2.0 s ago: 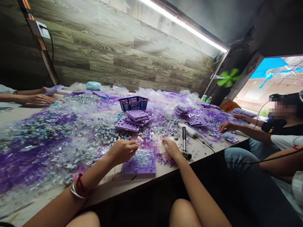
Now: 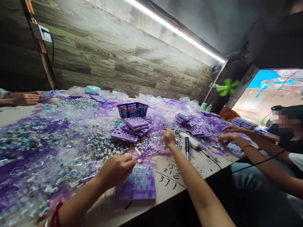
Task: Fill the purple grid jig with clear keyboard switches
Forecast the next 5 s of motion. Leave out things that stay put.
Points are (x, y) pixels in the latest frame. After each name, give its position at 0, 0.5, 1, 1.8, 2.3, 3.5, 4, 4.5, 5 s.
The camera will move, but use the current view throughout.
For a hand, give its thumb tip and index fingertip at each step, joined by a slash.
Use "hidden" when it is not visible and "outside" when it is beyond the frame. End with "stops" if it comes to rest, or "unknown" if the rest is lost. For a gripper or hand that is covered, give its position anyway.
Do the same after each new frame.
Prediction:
translucent purple plastic pieces: (167, 132) (147, 119) hidden hidden hidden hidden hidden hidden hidden
clear keyboard switch: hidden hidden hidden hidden hidden (135, 157) (121, 172) (121, 177) (122, 176)
right hand: (164, 131)/(163, 129) (143, 121)/(143, 120) (151, 122)/(152, 125) (166, 124)/(159, 133) (166, 127)/(160, 132) (137, 176)/(135, 170) (123, 177)/(121, 172) (124, 180)/(122, 179) (124, 180)/(121, 183)

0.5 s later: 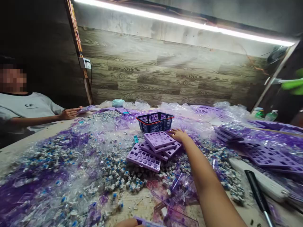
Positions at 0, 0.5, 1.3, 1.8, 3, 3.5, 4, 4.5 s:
clear keyboard switch: hidden hidden hidden hidden (156, 224) outside outside outside
right hand: (168, 134)/(167, 133) (179, 137)/(180, 141) (205, 144)/(195, 158) (210, 153)/(197, 158) outside outside outside outside

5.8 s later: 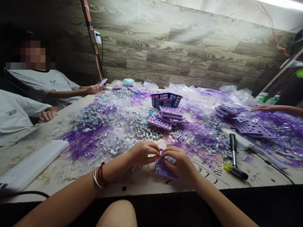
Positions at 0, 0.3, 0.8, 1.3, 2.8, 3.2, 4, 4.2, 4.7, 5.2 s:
left hand: (159, 157)/(161, 158) (159, 157)/(161, 158) (159, 155)/(162, 156) (159, 157)/(160, 159) (159, 162)/(158, 163) (157, 166)/(158, 163) (147, 132)/(148, 133) (150, 134)/(149, 136) (148, 138)/(154, 140) (150, 139)/(155, 138)
right hand: (163, 158)/(161, 159) (164, 157)/(161, 159) (171, 154)/(168, 154) (164, 157)/(161, 159) (163, 164)/(160, 167) (162, 168)/(158, 167) (179, 153)/(172, 151) (179, 154)/(173, 152) (174, 160)/(170, 149) (174, 160)/(170, 149)

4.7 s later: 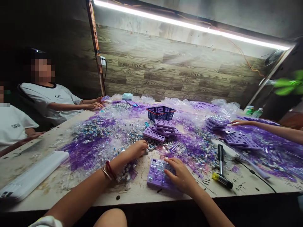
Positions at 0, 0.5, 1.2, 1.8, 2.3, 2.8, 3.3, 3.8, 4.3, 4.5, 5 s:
clear keyboard switch: (147, 150) (148, 149) (155, 158) (154, 156) (152, 156) (153, 157) hidden hidden hidden hidden hidden
left hand: (144, 149)/(149, 151) (145, 149)/(150, 149) (155, 159)/(157, 159) (156, 155)/(154, 157) (154, 154)/(151, 157) (154, 157)/(154, 161) (154, 157)/(153, 160) (154, 157)/(153, 160) (153, 153)/(154, 156) stops
right hand: (166, 169)/(163, 159) (166, 169)/(163, 159) (165, 168)/(162, 158) (161, 164)/(162, 156) (161, 162)/(159, 156) (161, 163)/(159, 158) (202, 161)/(198, 157) (204, 167)/(198, 160) (192, 161)/(191, 155) (181, 164)/(180, 158) (209, 155)/(208, 154)

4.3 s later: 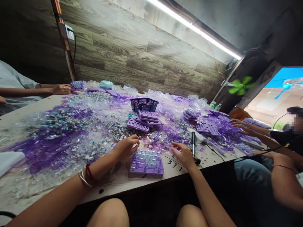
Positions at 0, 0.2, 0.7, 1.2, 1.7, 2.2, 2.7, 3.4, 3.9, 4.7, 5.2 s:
right hand: (172, 148)/(172, 143) (163, 152)/(162, 146) (186, 141)/(185, 141) (195, 141)/(195, 143) (183, 145)/(184, 140) (176, 157)/(175, 155) (177, 152)/(175, 151) (177, 143)/(175, 138) (173, 150)/(172, 147) (172, 150)/(170, 145) (174, 150)/(171, 144)

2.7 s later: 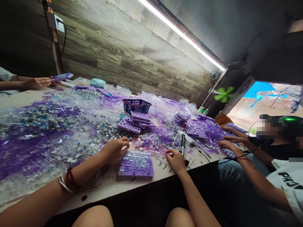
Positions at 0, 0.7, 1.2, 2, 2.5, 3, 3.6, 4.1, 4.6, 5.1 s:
right hand: (168, 154)/(166, 153) (168, 146)/(166, 141) (164, 152)/(163, 150) (163, 152)/(162, 147) (165, 152)/(162, 146) (170, 152)/(166, 147) (158, 149)/(153, 145) (155, 145)/(158, 139) (155, 145)/(159, 142) (153, 147)/(153, 144)

